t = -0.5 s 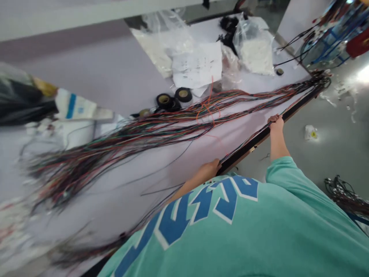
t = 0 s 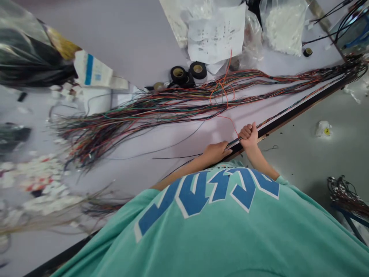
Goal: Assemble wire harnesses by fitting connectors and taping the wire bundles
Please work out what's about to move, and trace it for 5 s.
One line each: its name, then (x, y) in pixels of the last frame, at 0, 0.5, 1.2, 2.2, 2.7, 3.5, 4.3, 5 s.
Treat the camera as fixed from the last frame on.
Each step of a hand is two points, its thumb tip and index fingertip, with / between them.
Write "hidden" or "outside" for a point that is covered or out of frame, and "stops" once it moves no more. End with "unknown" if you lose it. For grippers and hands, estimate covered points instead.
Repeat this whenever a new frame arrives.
thin bundle of multicolored wires: (232, 144) (239, 143) (239, 140) (237, 137) (237, 138) (239, 136) (236, 133) (238, 138)
orange wire with black sleeve: (233, 125) (241, 120) (242, 127) (238, 125) (245, 124) (244, 126) (231, 133) (234, 136)
left hand: (229, 151)/(226, 149) (238, 146)/(238, 147) (236, 143)/(238, 140) (234, 139)/(238, 137) (231, 137)/(236, 137) (236, 135)/(234, 137) (226, 128)/(224, 134) (231, 122)/(233, 128)
right hand: (256, 119)/(251, 129) (254, 122)/(251, 129) (242, 137)/(240, 138) (240, 134)/(238, 138) (240, 135)/(237, 137) (243, 129)/(241, 129) (257, 124)/(261, 120) (259, 116)/(260, 119)

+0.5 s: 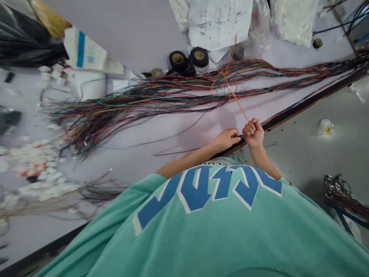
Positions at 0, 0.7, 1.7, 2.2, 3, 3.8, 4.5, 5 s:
thin bundle of multicolored wires: (240, 137) (240, 134) (238, 131) (238, 132) (240, 130) (237, 127) (239, 132) (237, 134)
orange wire with black sleeve: (243, 112) (244, 120) (240, 118) (247, 117) (246, 120) (233, 126) (236, 129) (224, 120)
left hand: (239, 140)/(238, 141) (237, 137)/(239, 135) (235, 133)/(239, 131) (231, 131)/(237, 131) (237, 129)/(234, 131) (227, 121)/(225, 127) (232, 114)/(235, 122) (219, 114)/(221, 114)
right hand: (256, 116)/(253, 123) (244, 132)/(241, 132) (241, 129)/(239, 132) (241, 129)/(238, 131) (244, 123)/(242, 123) (259, 119)/(264, 115) (262, 110)/(262, 113) (251, 118)/(252, 122)

